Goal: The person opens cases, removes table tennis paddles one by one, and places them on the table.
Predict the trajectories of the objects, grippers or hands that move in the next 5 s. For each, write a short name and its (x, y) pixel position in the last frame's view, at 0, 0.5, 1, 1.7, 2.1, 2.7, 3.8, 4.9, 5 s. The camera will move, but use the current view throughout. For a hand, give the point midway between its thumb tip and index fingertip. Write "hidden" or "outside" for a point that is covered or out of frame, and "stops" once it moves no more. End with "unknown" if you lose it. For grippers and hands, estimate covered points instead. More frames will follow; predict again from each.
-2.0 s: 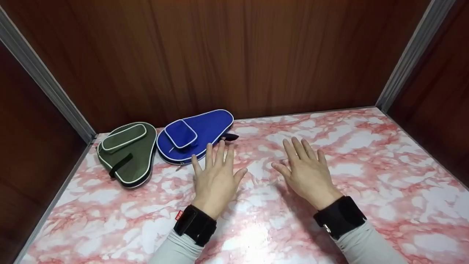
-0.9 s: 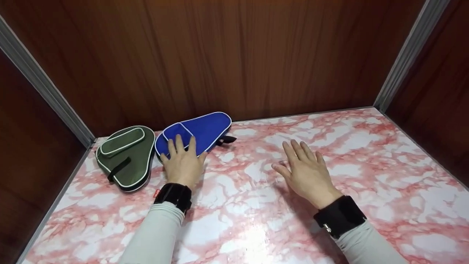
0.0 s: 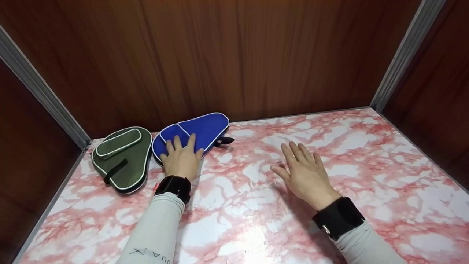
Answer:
blue paddle case: (190, 138) (190, 138) (190, 137) (191, 140) (205, 149) (230, 163) (250, 178) (256, 179) (256, 180)

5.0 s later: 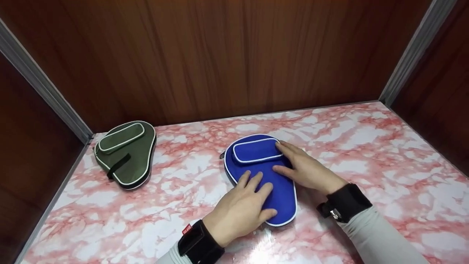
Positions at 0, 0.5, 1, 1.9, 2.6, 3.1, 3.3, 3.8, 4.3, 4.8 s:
blue paddle case: (262, 176) (265, 181) (263, 180) (257, 177) (257, 181) (253, 185) stops
left hand: (277, 194) (291, 203) (277, 205) (252, 189) (250, 172) (277, 187) stops
right hand: (278, 153) (286, 165) (293, 174) (288, 163) (291, 173) (281, 176) (281, 176) (291, 181) (302, 193) (302, 197)

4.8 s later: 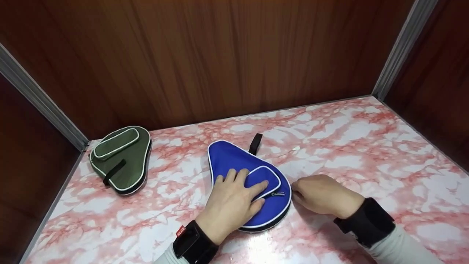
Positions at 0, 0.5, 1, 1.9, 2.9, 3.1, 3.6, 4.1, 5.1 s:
left hand: (270, 188) (269, 187) (269, 187) (259, 200) (257, 201) (257, 200) (262, 198) (257, 194) unknown
right hand: (297, 195) (297, 206) (293, 215) (303, 186) (304, 196) (305, 198) (304, 201) (306, 188) (306, 193)

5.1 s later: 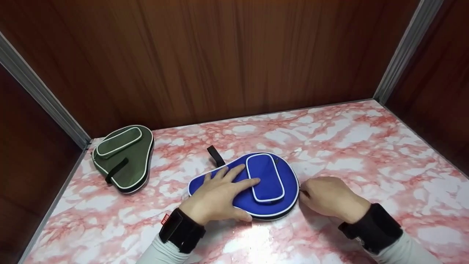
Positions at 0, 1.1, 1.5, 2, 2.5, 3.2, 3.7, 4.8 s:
blue paddle case: (249, 187) (248, 185) (252, 185) (252, 184) (251, 184) (251, 182) (258, 182) (260, 189)
right hand: (307, 195) (306, 201) (309, 188) (309, 192) (309, 198) (299, 204) (307, 185) (303, 186)

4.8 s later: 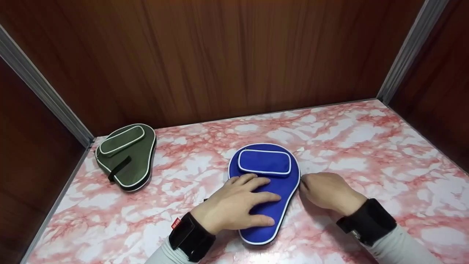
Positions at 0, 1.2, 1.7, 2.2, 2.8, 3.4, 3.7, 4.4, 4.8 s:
blue paddle case: (262, 188) (258, 188) (251, 186) (252, 186) (252, 186) (252, 188) (252, 187) (251, 180) (249, 177)
left hand: (280, 207) (282, 207) (280, 209) (280, 209) (280, 209) (278, 220) (275, 219) (279, 209) (280, 202)
right hand: (306, 186) (296, 189) (289, 183) (290, 194) (292, 203) (294, 211) (293, 206) (301, 208) (304, 213)

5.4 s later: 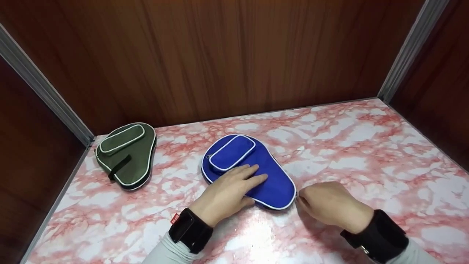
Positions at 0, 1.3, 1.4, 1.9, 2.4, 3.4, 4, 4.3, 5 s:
blue paddle case: (246, 172) (247, 172) (247, 172) (247, 172) (258, 170) (259, 167) stops
right hand: (307, 201) (278, 217) (276, 217) (278, 212) (307, 187) (312, 158) unknown

